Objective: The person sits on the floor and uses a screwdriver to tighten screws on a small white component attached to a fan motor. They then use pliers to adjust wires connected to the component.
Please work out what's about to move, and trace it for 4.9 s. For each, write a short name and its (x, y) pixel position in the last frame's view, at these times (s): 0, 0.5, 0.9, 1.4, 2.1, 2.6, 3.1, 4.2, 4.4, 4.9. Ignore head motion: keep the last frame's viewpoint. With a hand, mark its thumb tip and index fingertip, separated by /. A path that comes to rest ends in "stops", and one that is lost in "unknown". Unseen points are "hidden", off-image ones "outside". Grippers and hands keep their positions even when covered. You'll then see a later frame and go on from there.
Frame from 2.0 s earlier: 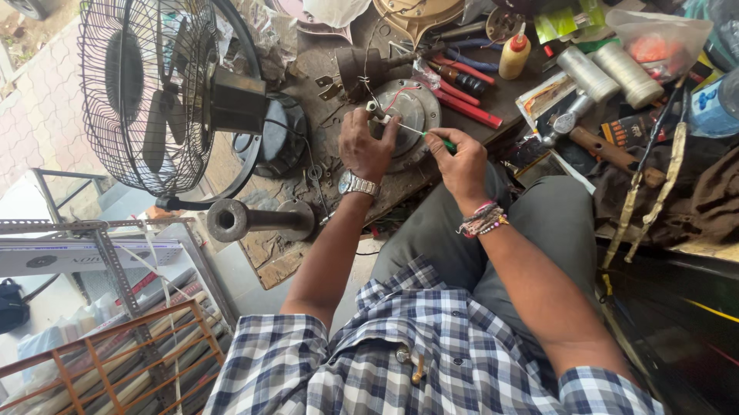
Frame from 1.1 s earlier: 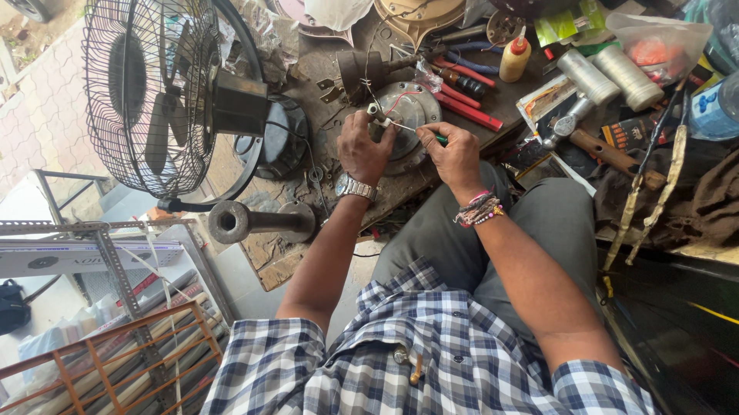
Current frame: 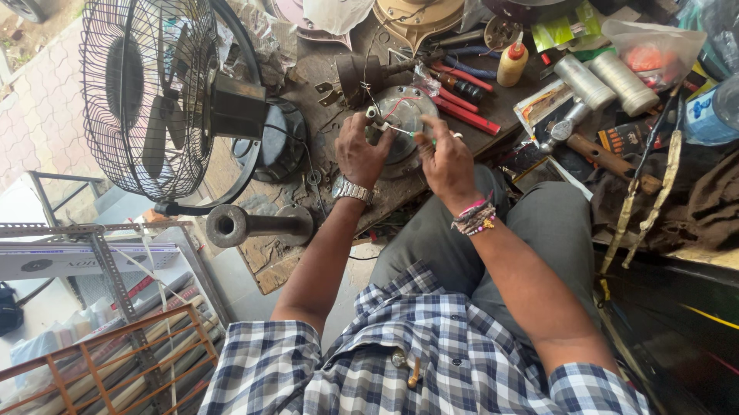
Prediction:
small white wire connector: (383, 126) (383, 125) (382, 126) (383, 127) (388, 139) (388, 140) (388, 140) (388, 140) (388, 139) (390, 134)
left hand: (393, 128)/(373, 119) (392, 128)/(372, 119) (391, 128)/(372, 121) (392, 128)/(372, 120) (394, 149)/(381, 133) (394, 149)/(381, 130) (395, 149)/(380, 133) (396, 148)/(381, 132) (394, 148)/(381, 131) (400, 136)/(377, 121)
right hand: (416, 137)/(423, 120) (416, 131)/(417, 115) (411, 138)/(411, 113) (423, 145)/(414, 127) (429, 150)/(410, 140) (413, 162)/(404, 149) (410, 139)/(411, 131) (401, 139)/(403, 128) (399, 137)/(405, 123) (427, 159)/(423, 141)

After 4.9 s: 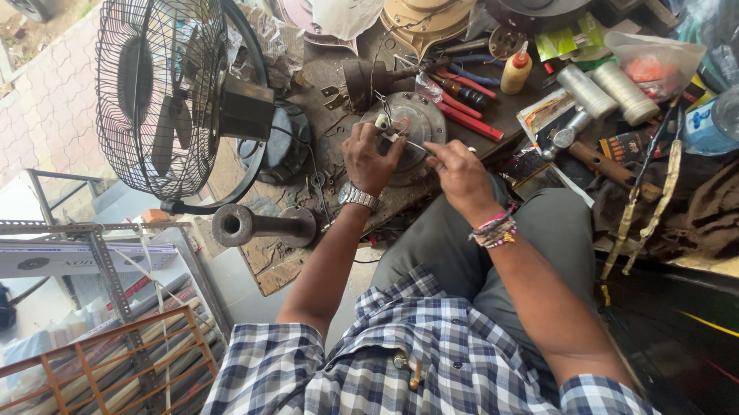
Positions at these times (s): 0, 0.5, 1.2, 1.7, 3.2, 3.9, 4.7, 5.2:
right hand: (430, 163)/(427, 144) (421, 160)/(425, 147) (420, 161)/(423, 149) (417, 151)/(429, 147) (418, 150)/(431, 152) (414, 148)/(425, 151) (413, 162)/(417, 152) (412, 162)/(414, 147)

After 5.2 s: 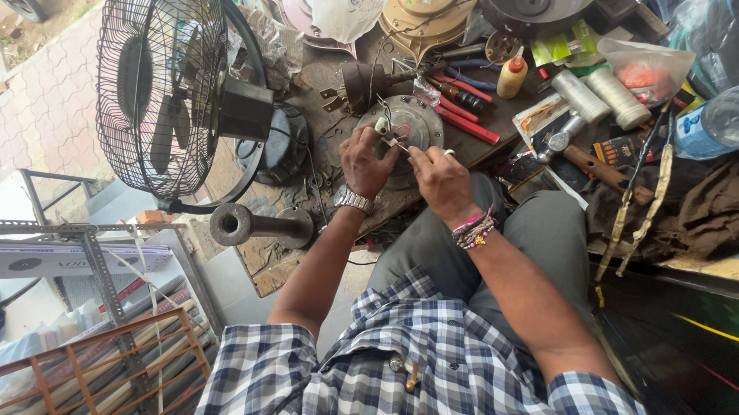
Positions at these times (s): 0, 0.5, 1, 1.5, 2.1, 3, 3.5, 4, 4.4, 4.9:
green-handled screwdriver: (418, 158) (415, 156) (419, 158) (453, 146) (458, 143) (436, 154) (426, 148) (427, 142) stops
left hand: (397, 148)/(382, 126) (397, 146)/(382, 131) (399, 147)/(380, 129) (401, 143)/(386, 131) (401, 126)/(392, 120) (399, 125)/(394, 123) (410, 155)/(406, 152) (402, 154)/(400, 145) (398, 149)/(389, 120) (388, 155)/(390, 121)
right hand: (410, 163)/(412, 149) (409, 162)/(410, 151) (417, 158)/(413, 155) (447, 140)/(444, 136) (439, 146)/(442, 142) (417, 157)/(419, 149) (416, 142)/(409, 148) (415, 146)/(420, 139) (416, 147)/(419, 142) (411, 140)/(414, 138)

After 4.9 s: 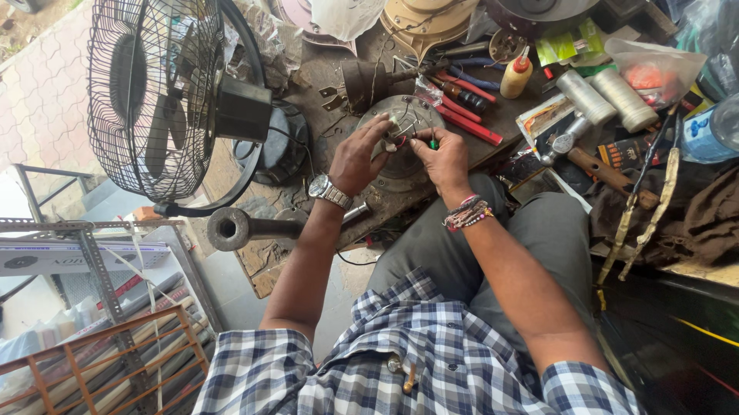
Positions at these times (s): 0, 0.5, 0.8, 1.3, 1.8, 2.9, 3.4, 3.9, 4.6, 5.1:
green-handled screwdriver: (426, 142) (423, 143) (423, 142) (427, 160) (425, 158) (420, 147) stops
small white wire connector: (390, 146) (390, 146) (390, 145) (392, 141) (391, 141) (386, 133) stops
left hand: (387, 155)/(390, 121) (387, 155)/(389, 123) (388, 152)/(386, 119) (397, 151)/(372, 112) (395, 148)/(372, 113) (392, 139)/(369, 108) stops
right hand: (411, 140)/(414, 138) (408, 140)/(413, 138) (409, 142)/(411, 130) (424, 163)/(427, 151) (418, 159)/(420, 154) (413, 149)/(423, 146) (427, 133)/(433, 126) (423, 139)/(425, 139) (426, 138)/(420, 144) (422, 143)/(424, 135)

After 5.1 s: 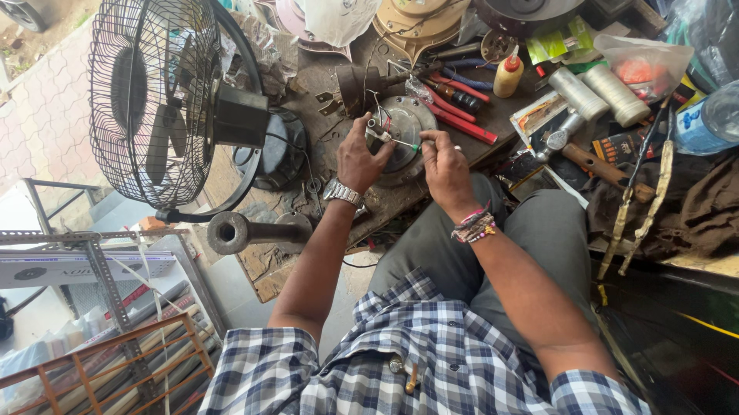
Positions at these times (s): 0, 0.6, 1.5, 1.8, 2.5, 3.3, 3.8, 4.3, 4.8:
left hand: (392, 141)/(368, 113) (391, 140)/(367, 112) (391, 142)/(367, 113) (390, 142)/(368, 113) (393, 158)/(387, 118) stops
right hand: (422, 144)/(423, 136) (412, 152)/(421, 137) (418, 147)/(420, 136) (419, 157)/(418, 141) (414, 149)/(401, 128) (415, 155)/(407, 144) (408, 153)/(404, 142) (405, 153)/(403, 142) (402, 148)/(402, 139)

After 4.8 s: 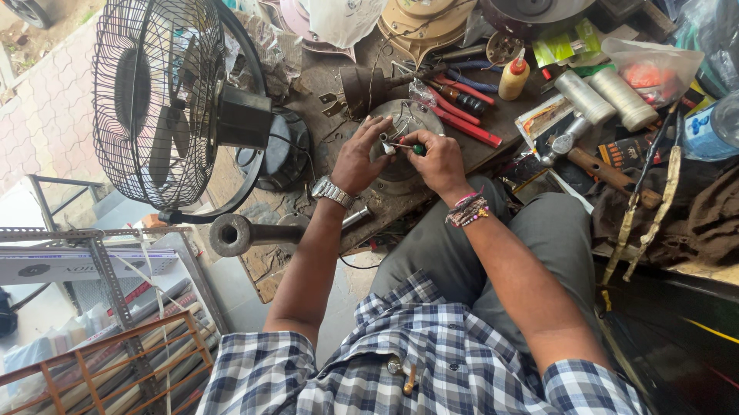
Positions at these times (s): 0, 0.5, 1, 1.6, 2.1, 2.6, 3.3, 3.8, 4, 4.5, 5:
green-handled screwdriver: (413, 148) (413, 145) (414, 147) (411, 148) (429, 150) (422, 164) (422, 164) (420, 164) (420, 166) (421, 164) (420, 159)
left hand: (392, 159)/(390, 118) (393, 157)/(388, 116) (392, 158)/(389, 116) (391, 162)/(404, 131) (396, 157)/(400, 127) stops
right hand: (404, 149)/(404, 140) (401, 145)/(403, 139) (402, 148)/(403, 141) (398, 148)/(416, 138) (420, 155)/(424, 141) (418, 170)/(418, 157) (417, 171)/(418, 158) (414, 163)/(424, 160) (409, 165)/(424, 154) (414, 164)/(425, 157) (414, 155)/(426, 151)

